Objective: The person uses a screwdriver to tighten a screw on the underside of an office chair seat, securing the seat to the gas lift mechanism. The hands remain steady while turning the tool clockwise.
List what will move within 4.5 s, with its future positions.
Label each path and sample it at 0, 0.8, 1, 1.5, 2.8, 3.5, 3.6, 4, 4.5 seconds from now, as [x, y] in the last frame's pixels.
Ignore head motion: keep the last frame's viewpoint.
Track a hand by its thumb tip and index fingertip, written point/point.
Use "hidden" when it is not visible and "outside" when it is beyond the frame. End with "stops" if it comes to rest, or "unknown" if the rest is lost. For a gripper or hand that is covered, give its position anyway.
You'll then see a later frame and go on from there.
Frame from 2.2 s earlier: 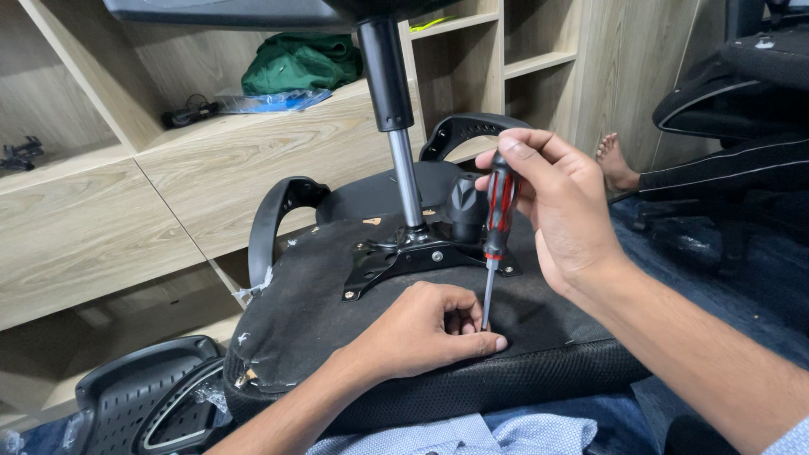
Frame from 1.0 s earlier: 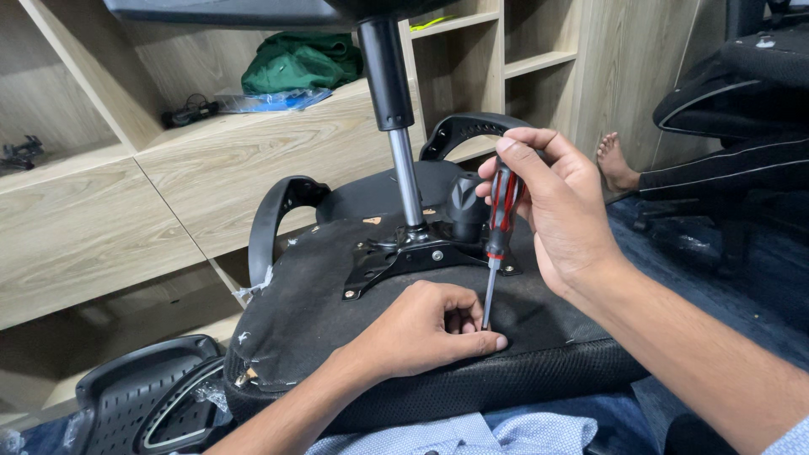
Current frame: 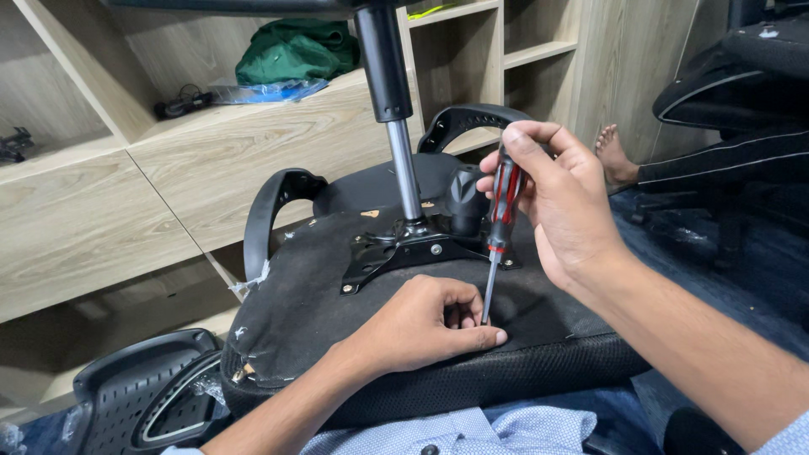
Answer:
right hand: [514, 133]/[509, 136] [503, 138]/[487, 137] [501, 141]/[491, 139] [503, 140]/[484, 136] [489, 148]/[492, 134] [492, 145]/[488, 133] [492, 144]/[488, 134] [499, 143]/[499, 133] [503, 142]/[503, 134]

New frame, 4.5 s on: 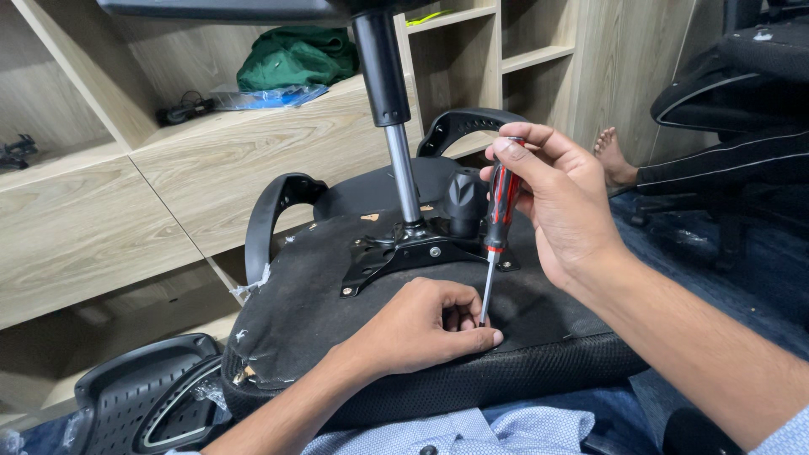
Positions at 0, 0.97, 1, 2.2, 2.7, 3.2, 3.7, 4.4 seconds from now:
red and black screwdriver: [497, 231] [502, 232] [503, 232] [492, 230] [479, 236] stops
left hand: [497, 340]/[472, 341] [498, 340]/[471, 342] [498, 340]/[472, 342] [496, 337]/[489, 326] [493, 332]/[490, 317] [500, 331]/[493, 318] [496, 337]/[493, 322] [500, 339]/[496, 328]
right hand: [502, 143]/[502, 136] [511, 145]/[509, 138] [512, 145]/[511, 138] [518, 129]/[499, 130] [485, 134]/[482, 140] [485, 129]/[481, 133] [478, 137]/[483, 136] [470, 146]/[477, 137]

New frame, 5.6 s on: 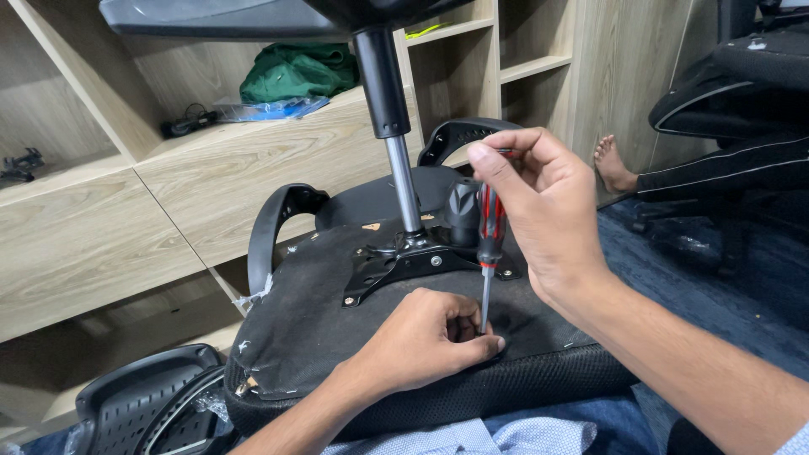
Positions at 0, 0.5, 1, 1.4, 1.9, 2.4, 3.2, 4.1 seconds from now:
right hand: [476, 150]/[481, 144] [496, 149]/[482, 147] [493, 148]/[478, 138] [476, 160]/[480, 149] [487, 154]/[488, 148] [520, 147]/[496, 143] [504, 154]/[485, 149] [481, 156]/[488, 146]

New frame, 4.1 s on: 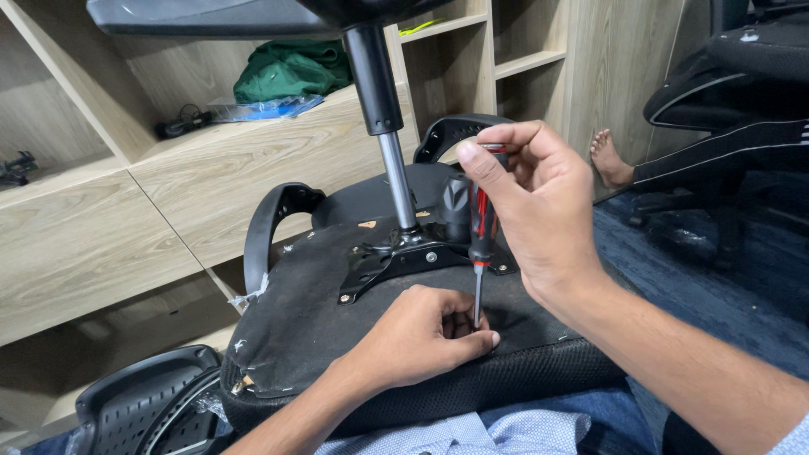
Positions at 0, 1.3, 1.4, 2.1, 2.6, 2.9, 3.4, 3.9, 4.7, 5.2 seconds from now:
right hand: [468, 151]/[475, 141] [485, 151]/[469, 145] [460, 155]/[465, 143] [490, 148]/[470, 147] [481, 147]/[463, 142] [496, 142]/[470, 147] [465, 154]/[468, 144] stops

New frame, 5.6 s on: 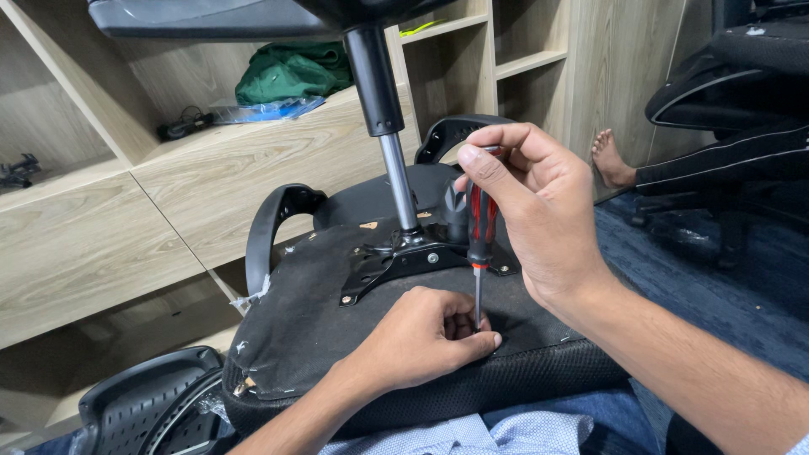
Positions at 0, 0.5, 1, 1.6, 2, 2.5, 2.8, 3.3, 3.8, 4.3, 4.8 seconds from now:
right hand: [467, 158]/[466, 146] [465, 158]/[464, 146] [466, 157]/[465, 146] [471, 153]/[468, 145] [486, 143]/[467, 150] [465, 153]/[462, 139] [488, 145]/[470, 145] [476, 149]/[471, 138] [460, 158]/[460, 147] [453, 162]/[456, 148] [473, 152]/[452, 152]

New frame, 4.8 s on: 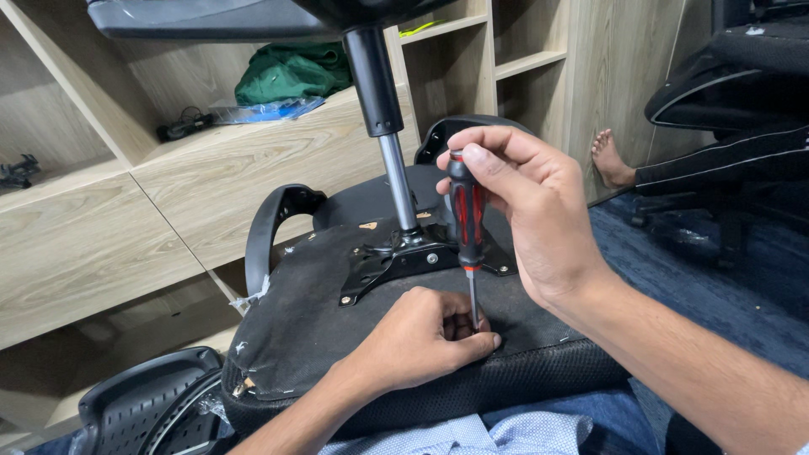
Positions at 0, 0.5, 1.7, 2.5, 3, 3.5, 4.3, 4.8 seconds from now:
right hand: [472, 152]/[451, 152] [461, 152]/[458, 146] [460, 157]/[455, 150] [454, 161]/[453, 151] [466, 153]/[467, 143] stops

